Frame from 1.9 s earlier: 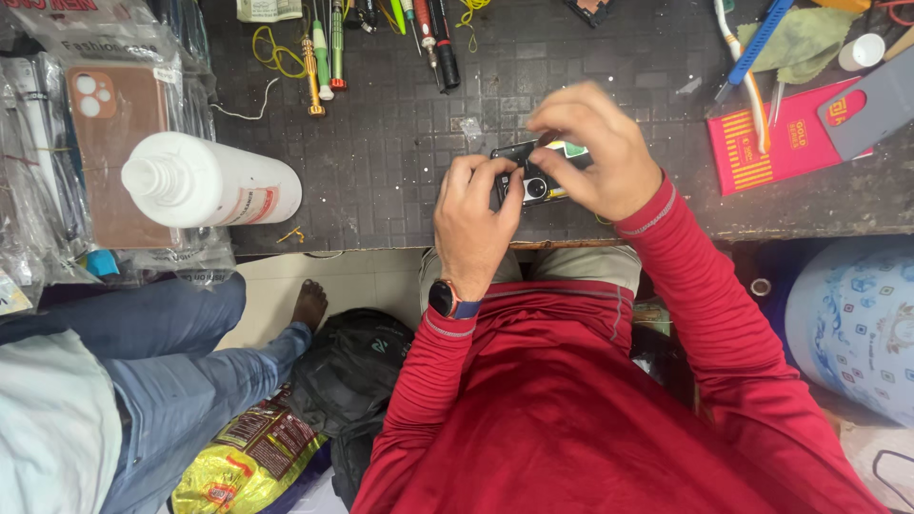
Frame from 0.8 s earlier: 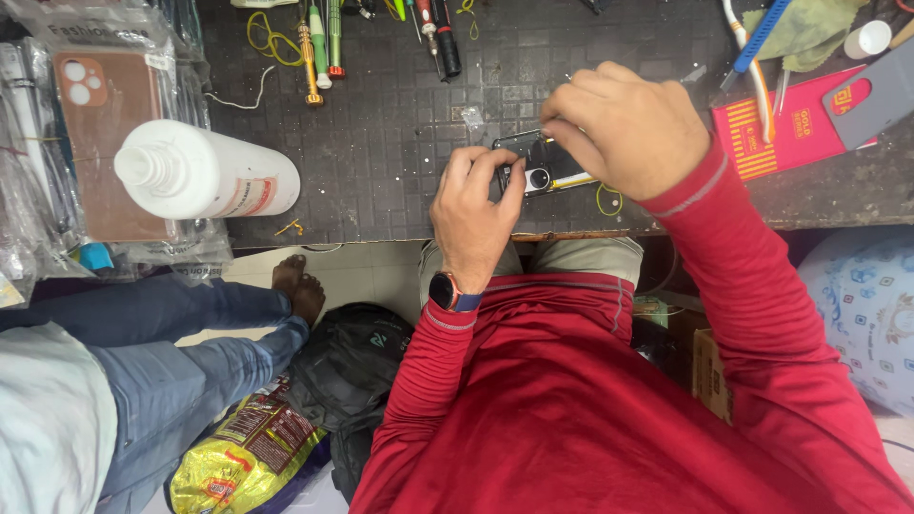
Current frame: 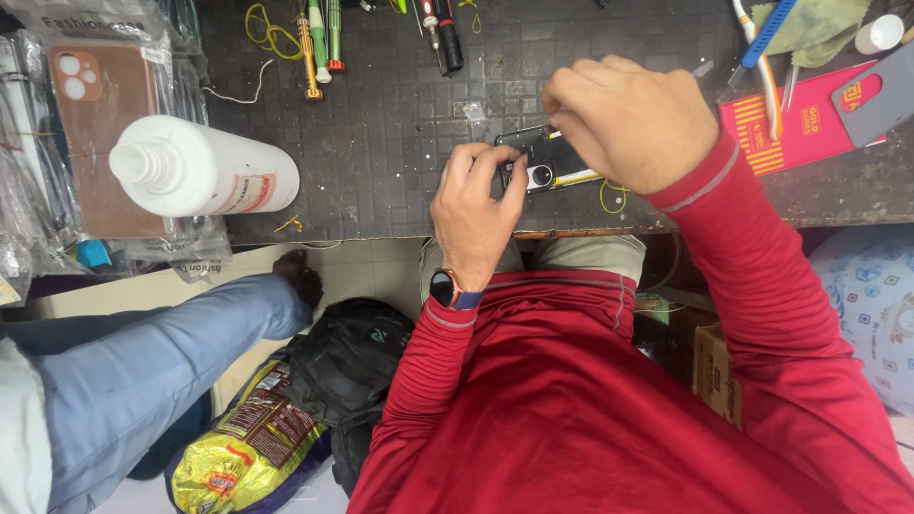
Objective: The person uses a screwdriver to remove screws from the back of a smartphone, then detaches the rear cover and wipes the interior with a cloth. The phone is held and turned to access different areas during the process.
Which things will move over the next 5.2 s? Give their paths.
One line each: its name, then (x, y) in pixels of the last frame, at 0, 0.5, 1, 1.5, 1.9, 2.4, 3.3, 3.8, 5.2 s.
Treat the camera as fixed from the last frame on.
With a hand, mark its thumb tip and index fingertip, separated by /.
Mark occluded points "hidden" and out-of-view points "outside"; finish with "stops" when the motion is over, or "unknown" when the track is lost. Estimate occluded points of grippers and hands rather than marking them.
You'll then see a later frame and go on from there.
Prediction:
red precision screwdriver: (551, 126) (551, 126) (560, 125) (575, 103) (572, 108) (540, 119) hidden hidden (536, 119)
opened black smartphone: (558, 154) (559, 156) (563, 157) (548, 160) (545, 160) (543, 161) (543, 161) (544, 158) (534, 156)
left hand: (520, 161)/(509, 154) (520, 162)/(510, 155) (516, 159)/(511, 146) (484, 153)/(481, 123) (500, 154)/(487, 123) (502, 156)/(490, 126) stops
right hand: (555, 119)/(560, 102) (554, 124)/(558, 116) (567, 132)/(559, 109) (556, 118)/(602, 76) (553, 117)/(588, 78) (546, 126)/(525, 90) (533, 112)/(547, 89) (534, 120)/(543, 96) (555, 136)/(537, 104)

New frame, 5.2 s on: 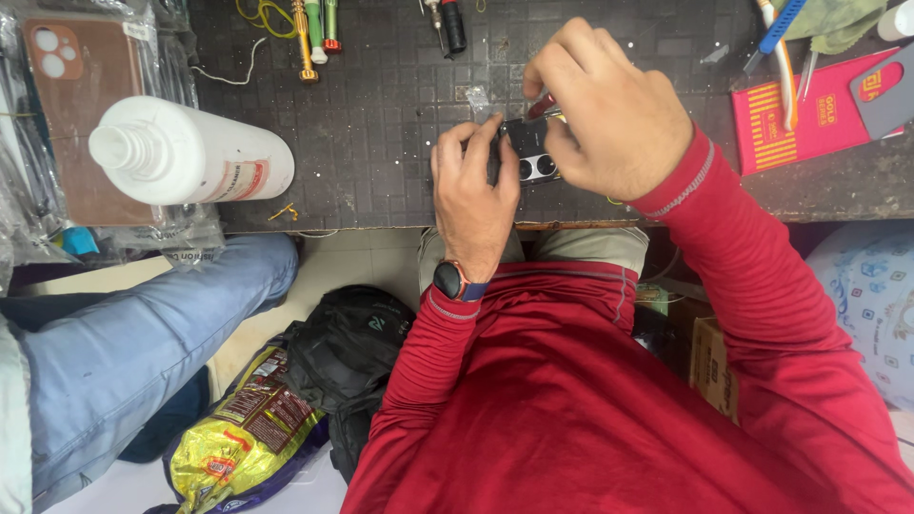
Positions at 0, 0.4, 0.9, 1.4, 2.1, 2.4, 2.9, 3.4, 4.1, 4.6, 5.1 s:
red precision screwdriver: (541, 106) (555, 88) (577, 85) (574, 115) (540, 131) (551, 125) (551, 124) hidden hidden (544, 136) (544, 134)
opened black smartphone: (537, 144) (557, 145) (563, 145) (570, 144) (566, 147) (570, 143) (569, 146) (562, 150) (540, 147) (554, 148) (552, 142)
left hand: (507, 144)/(496, 113) (505, 143)/(495, 113) (490, 140)/(487, 112) (494, 144)/(484, 106) (500, 143)/(488, 107) (497, 145)/(488, 109) (497, 145)/(490, 111) (500, 143)/(490, 112) (502, 143)/(496, 112) (500, 146)/(495, 116) (506, 165)/(501, 123)
right hand: (560, 124)/(542, 90) (551, 101)/(559, 70) (583, 86)/(616, 49) (549, 133)/(594, 83) (525, 157)/(523, 113) (549, 136)/(537, 92) (553, 140)/(532, 95) (532, 159)/(541, 137) (559, 140)/(542, 128) (553, 155)/(542, 123) (551, 159)/(545, 109)

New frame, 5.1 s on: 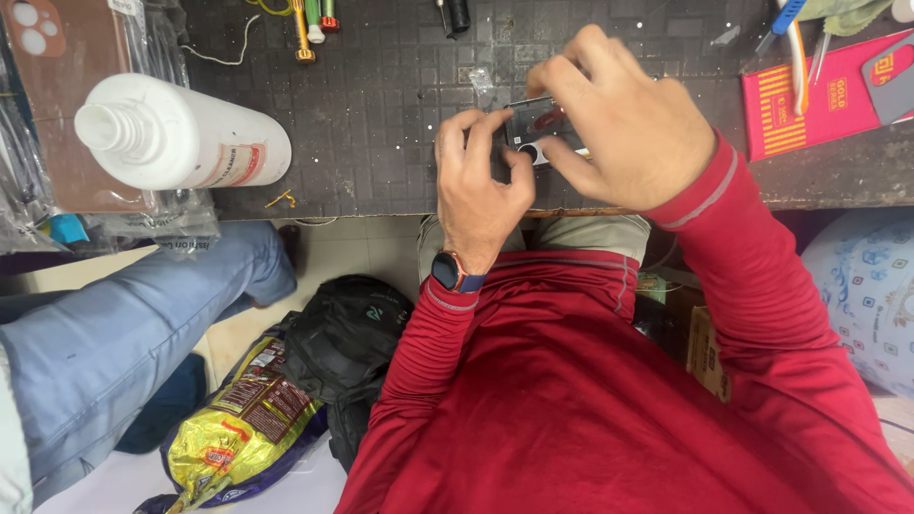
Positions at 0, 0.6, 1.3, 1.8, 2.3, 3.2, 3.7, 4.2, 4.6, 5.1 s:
red precision screwdriver: (548, 119) (562, 113) (575, 108) (572, 77) (584, 78) (642, 128) (635, 125) stops
silver dual camera lens cover: (536, 151) (536, 151) (536, 151) (536, 151) (536, 151) (541, 151) (550, 149) stops
opened black smartphone: (556, 128) (542, 127) (578, 135) (576, 124) (557, 131) (581, 123) stops
left hand: (507, 152)/(503, 108) (523, 147)/(510, 118) (518, 162)/(513, 120) (512, 162)/(499, 106) (519, 134)/(505, 107) (534, 153)/(527, 124) (523, 163)/(528, 150) (549, 162)/(543, 122) stops
right hand: (555, 145)/(550, 92) (552, 118)/(554, 84) (554, 131)/(601, 71) (549, 92)/(597, 41) (559, 90)/(620, 36) (621, 124)/(698, 80) (612, 126)/(687, 84) (610, 128)/(683, 83) (620, 125)/(691, 83) (620, 127)/(686, 87)

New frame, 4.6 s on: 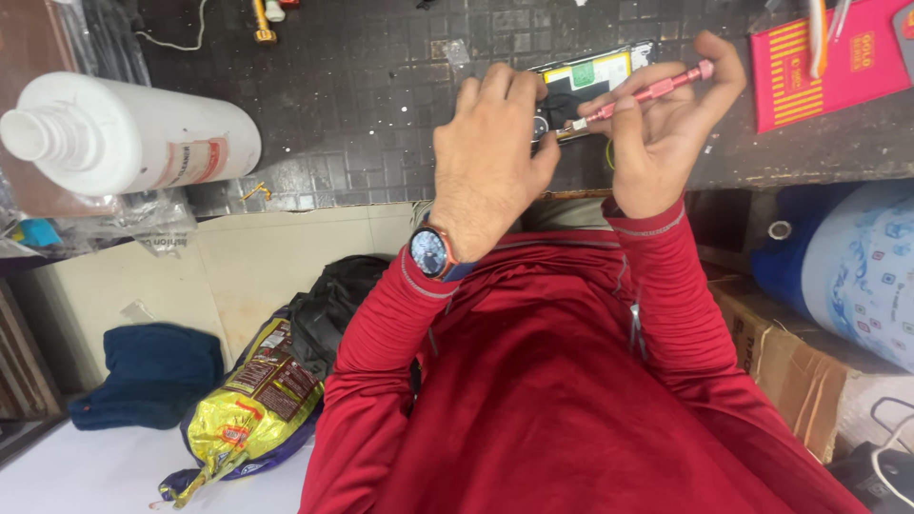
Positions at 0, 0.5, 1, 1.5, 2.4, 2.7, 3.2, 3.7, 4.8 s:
red precision screwdriver: (641, 96) (635, 98) (635, 96) (640, 91) (637, 92) (602, 116) (591, 123) (556, 126) (579, 128)
silver dual camera lens cover: (540, 127) (540, 127) hidden hidden hidden (426, 93) stops
left hand: (547, 139)/(536, 95) (546, 140)/(533, 97) (546, 138)/(530, 91) (546, 140)/(542, 119) (469, 101)/(455, 69) (470, 101)/(452, 60) (503, 123)/(502, 102) stops
right hand: (619, 95)/(696, 45) (619, 97)/(691, 49) (617, 98)/(685, 49) (615, 96)/(684, 45) (597, 104)/(694, 44) (563, 135)/(644, 73) (563, 139)/(625, 93) (558, 139)/(568, 114) (594, 144)/(569, 109)

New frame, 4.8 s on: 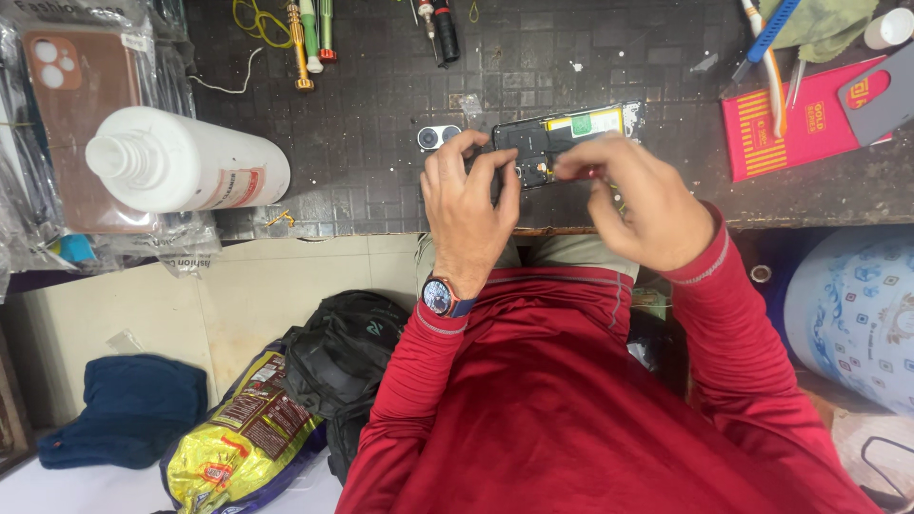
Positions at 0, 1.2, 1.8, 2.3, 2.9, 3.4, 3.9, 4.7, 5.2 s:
red precision screwdriver: (577, 171) hidden (568, 174) (580, 162) (596, 161) (556, 183) (569, 182) (548, 180) (559, 177)
left hand: (510, 169)/(508, 153) (510, 171)/(509, 153) (511, 173)/(510, 156) (537, 189)/(530, 161) (475, 175)/(473, 148) (494, 184)/(493, 159) (497, 188)/(502, 163) stops
right hand: (590, 186)/(568, 154) (567, 181)/(566, 159) (571, 196)/(576, 156) (598, 162)/(600, 149) (565, 176)/(622, 137) (546, 190)/(562, 170) (551, 188)/(555, 159) (547, 180)/(536, 156) (557, 184)/(545, 148)

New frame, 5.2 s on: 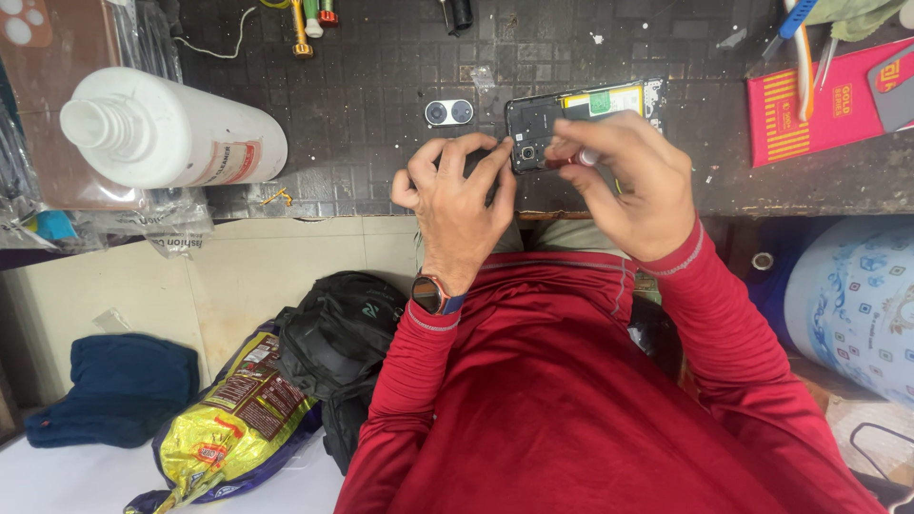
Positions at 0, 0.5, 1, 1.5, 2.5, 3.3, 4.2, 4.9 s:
red precision screwdriver: (571, 158) (570, 160) (568, 161) (566, 163) (582, 155) (586, 128) hidden hidden
left hand: (506, 166)/(508, 146) (506, 166)/(509, 146) (505, 165)/(509, 146) (505, 165)/(507, 144) (526, 180)/(518, 161) (499, 165)/(500, 150) (503, 170)/(510, 153) (500, 171)/(503, 158)
right hand: (568, 167)/(559, 128) (558, 168)/(560, 150) (569, 177)/(558, 158) (567, 182)/(575, 150) (587, 160)/(595, 139) (558, 146)/(615, 99) (533, 177)/(525, 149) (542, 165)/(515, 147)

